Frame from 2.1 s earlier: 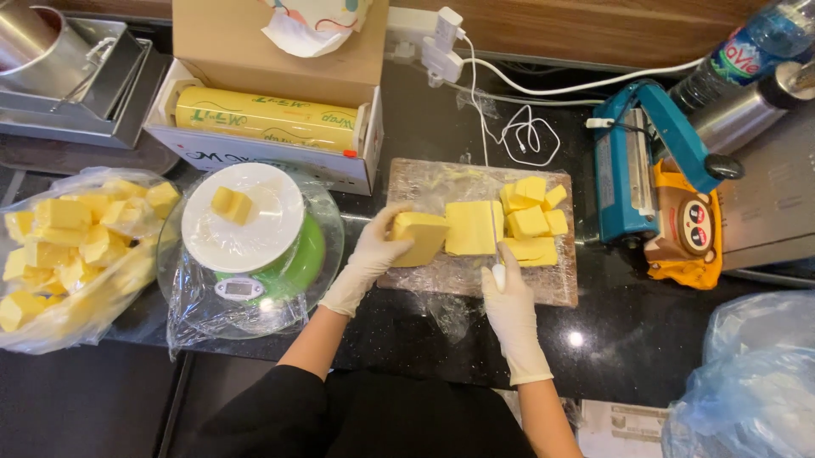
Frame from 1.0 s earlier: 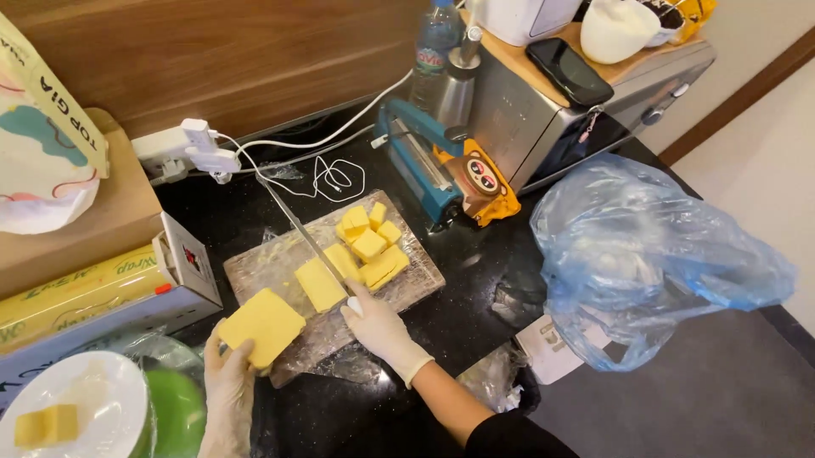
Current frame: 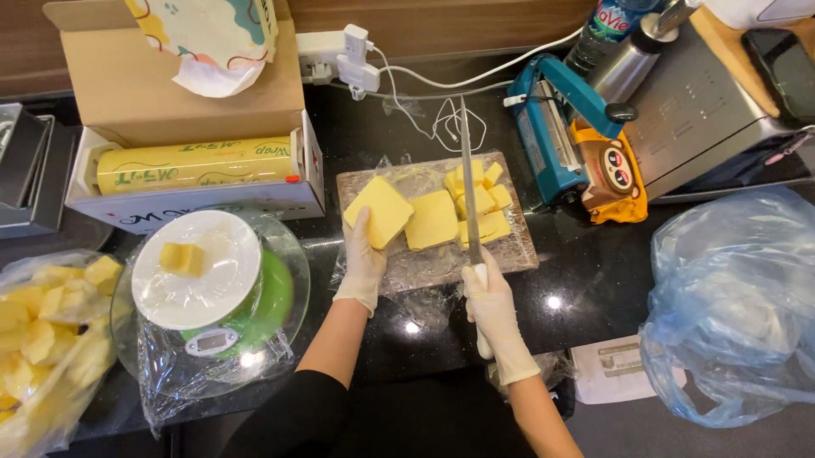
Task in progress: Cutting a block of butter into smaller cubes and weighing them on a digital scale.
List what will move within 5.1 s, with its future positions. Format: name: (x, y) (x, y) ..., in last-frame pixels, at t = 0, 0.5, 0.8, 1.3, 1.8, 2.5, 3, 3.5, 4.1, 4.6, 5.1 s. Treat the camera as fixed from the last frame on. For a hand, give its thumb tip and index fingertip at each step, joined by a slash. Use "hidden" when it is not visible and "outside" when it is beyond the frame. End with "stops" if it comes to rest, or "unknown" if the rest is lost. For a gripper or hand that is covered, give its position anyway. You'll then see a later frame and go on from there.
large knife with white handle: (471, 216) (448, 216) (436, 223) (391, 258) (379, 273) (397, 260) (378, 262) stops
yellow butter slab: (378, 211) (376, 233) (375, 233) (377, 238) stops
left hand: (368, 206)/(356, 206) (370, 220)/(350, 211) (369, 222)/(348, 213) (361, 224)/(343, 221) (339, 219)/(330, 203) (386, 272)/(364, 201) (350, 231)/(338, 190) (367, 179)/(368, 153) (371, 197)/(374, 170) stops
right hand: (466, 268)/(477, 247) (448, 275)/(458, 254) (440, 288)/(449, 268) (397, 315)/(402, 293) (382, 322)/(390, 303) (403, 315)/(410, 298) (386, 313)/(392, 296) (388, 309)/(392, 293) stops

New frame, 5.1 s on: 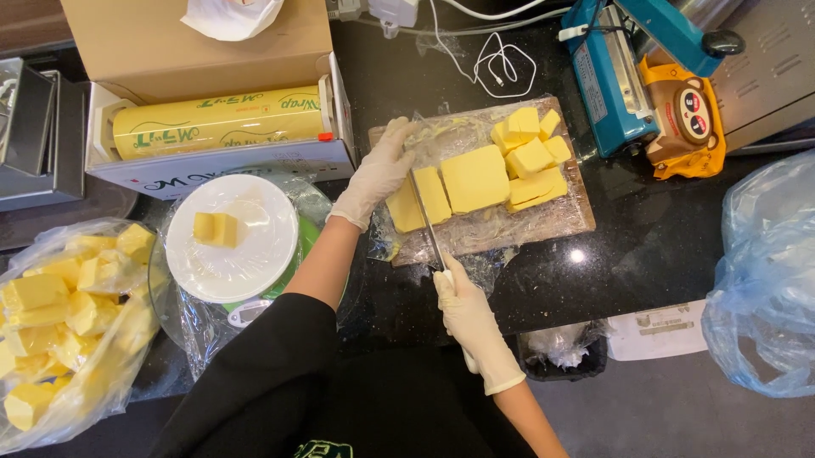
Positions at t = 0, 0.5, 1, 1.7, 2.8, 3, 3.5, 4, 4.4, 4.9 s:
large knife with white handle: (425, 223) (523, 206) (546, 204) (544, 195) (524, 189) (524, 188) (498, 194) (428, 211) stops
thick square butter block: (474, 179) (474, 179) (477, 175) (477, 178) (458, 130) stops
left hand: (414, 156)/(421, 126) (484, 179)/(486, 120) (497, 168)/(497, 152) (499, 170)/(506, 149) (450, 102)/(439, 105) (454, 97)/(441, 101) (456, 78)/(427, 64) (427, 100)/(417, 85) (433, 120)/(422, 95) (434, 127)/(425, 100)
right hand: (440, 276)/(439, 261) (518, 264)/(518, 238) (542, 262)/(543, 241) (541, 257)/(541, 235) (526, 252)/(526, 231) (527, 252)/(525, 231) (502, 255)/(501, 234) (440, 252)/(438, 235) stops

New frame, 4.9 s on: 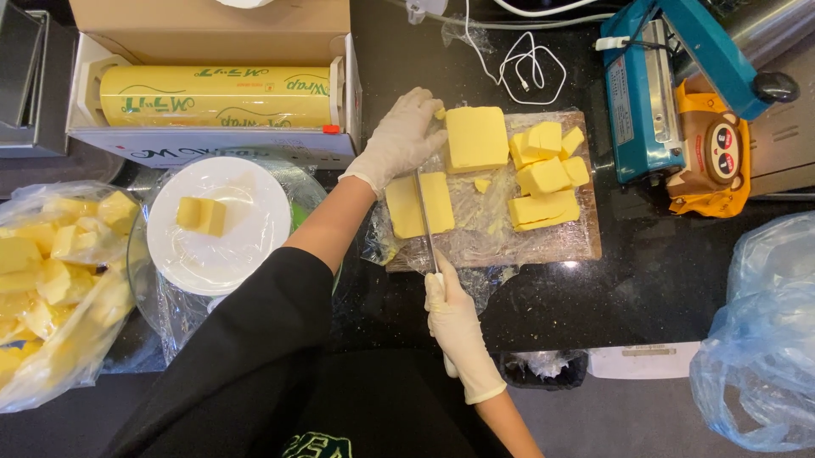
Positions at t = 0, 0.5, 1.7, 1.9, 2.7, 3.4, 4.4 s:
left hand: (448, 137)/(442, 106) (445, 138)/(439, 110) (431, 124)/(429, 99) (432, 123)/(430, 99) (419, 233)/(409, 157) (422, 243)/(414, 170) (428, 243)/(412, 166)
right hand: (432, 278)/(433, 257) (432, 276)/(434, 256) (426, 268)/(429, 249) (428, 265)/(430, 245) (431, 271)/(432, 256) (418, 285)/(433, 253) (424, 302)/(442, 263)

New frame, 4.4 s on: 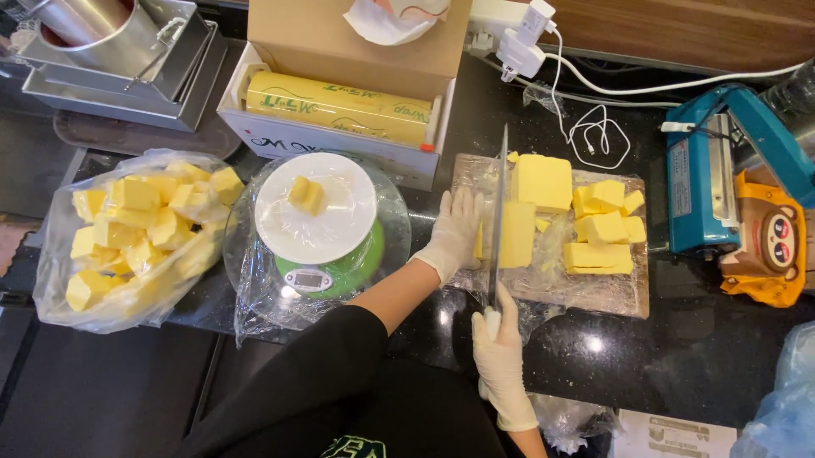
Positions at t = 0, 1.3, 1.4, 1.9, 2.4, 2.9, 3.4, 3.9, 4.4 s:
large knife with white handle: (495, 248) (549, 249) (549, 250) (553, 290) (614, 279) (761, 255) (656, 286) (635, 287) (651, 282)
yellow butter slab: (512, 234) (517, 238) (515, 245) (483, 262) (537, 265) (544, 251) (532, 216) (520, 221) (522, 231)
left hand: (484, 267)/(483, 195) (525, 188)/(546, 201) (525, 191)/(546, 206) (546, 226)/(552, 252) (577, 236)/(586, 258) (578, 244)/(567, 232) (559, 229)/(525, 196) (538, 239)/(518, 203) (535, 240)/(524, 194)
right hand: (481, 312)/(500, 281) (573, 344)/(574, 360) (576, 353)/(574, 351) (643, 409)/(594, 357) (691, 395)/(638, 344) (773, 385)/(759, 363) (681, 389)/(655, 347) (665, 390)/(641, 344) (679, 384)/(657, 344)

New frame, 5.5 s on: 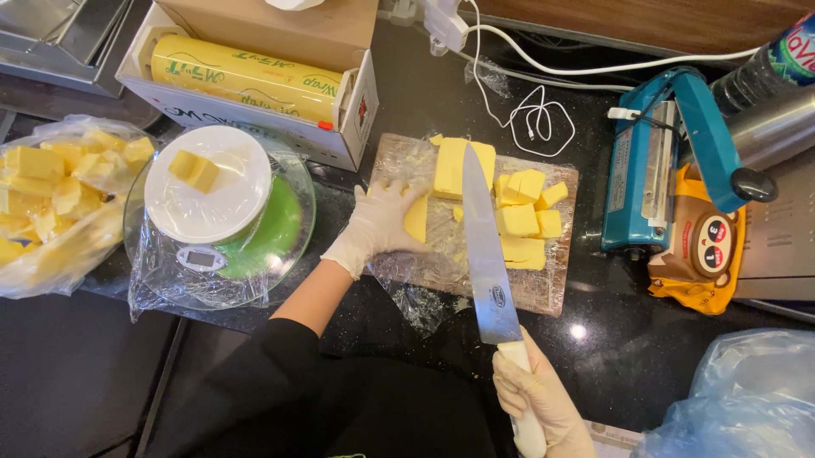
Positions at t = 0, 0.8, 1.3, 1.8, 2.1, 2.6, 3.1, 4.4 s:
large knife with white handle: (488, 262) (438, 200) (480, 226) (457, 216) (510, 280) (563, 299) (583, 274) (581, 266)
narrow layered butter piece: (523, 253) (523, 253) (523, 253) (523, 253) (523, 253) (523, 253) (511, 252) (534, 267)
left hand: (434, 249)/(430, 183) (350, 239)/(322, 196) (366, 238)/(359, 211) (357, 228)/(360, 201) (449, 200)/(461, 136) (480, 241)/(490, 196) (505, 268)/(512, 218) (535, 302)/(528, 256)
right hand: (494, 358)/(493, 320) (492, 228)/(487, 206) (489, 300)/(496, 277) (420, 302)/(458, 276) (456, 362)/(492, 340) (500, 362)/(519, 351) (529, 342)/(542, 330) (541, 337)/(549, 325)

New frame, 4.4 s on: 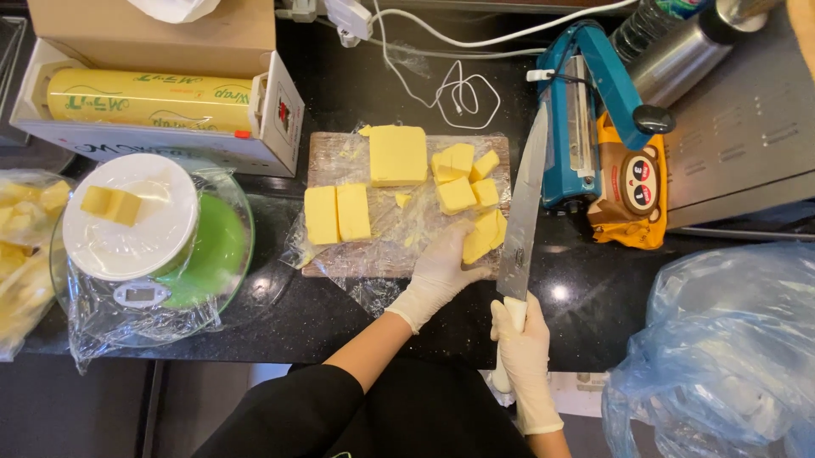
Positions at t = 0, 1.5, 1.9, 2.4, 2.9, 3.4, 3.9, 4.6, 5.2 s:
large knife with white handle: (523, 226) (388, 203) (388, 204) (388, 207) stops
narrow layered butter piece: (484, 237) (466, 240) stops
left hand: (488, 270)/(474, 227) (355, 260)/(342, 237) (380, 262)/(355, 226) (379, 259)/(354, 224) (374, 264)/(352, 225) (315, 157)/(295, 134) (339, 165)/(331, 158) (357, 215)/(285, 188) (374, 221)/(293, 210)
right hand: (498, 301)/(505, 288) (450, 203)/(442, 190) (454, 205)/(442, 189) (446, 214)/(452, 200) (442, 221)/(450, 207) (442, 222)/(447, 208) (439, 222)/(442, 207) (435, 222)/(439, 209) (445, 221)/(443, 210)

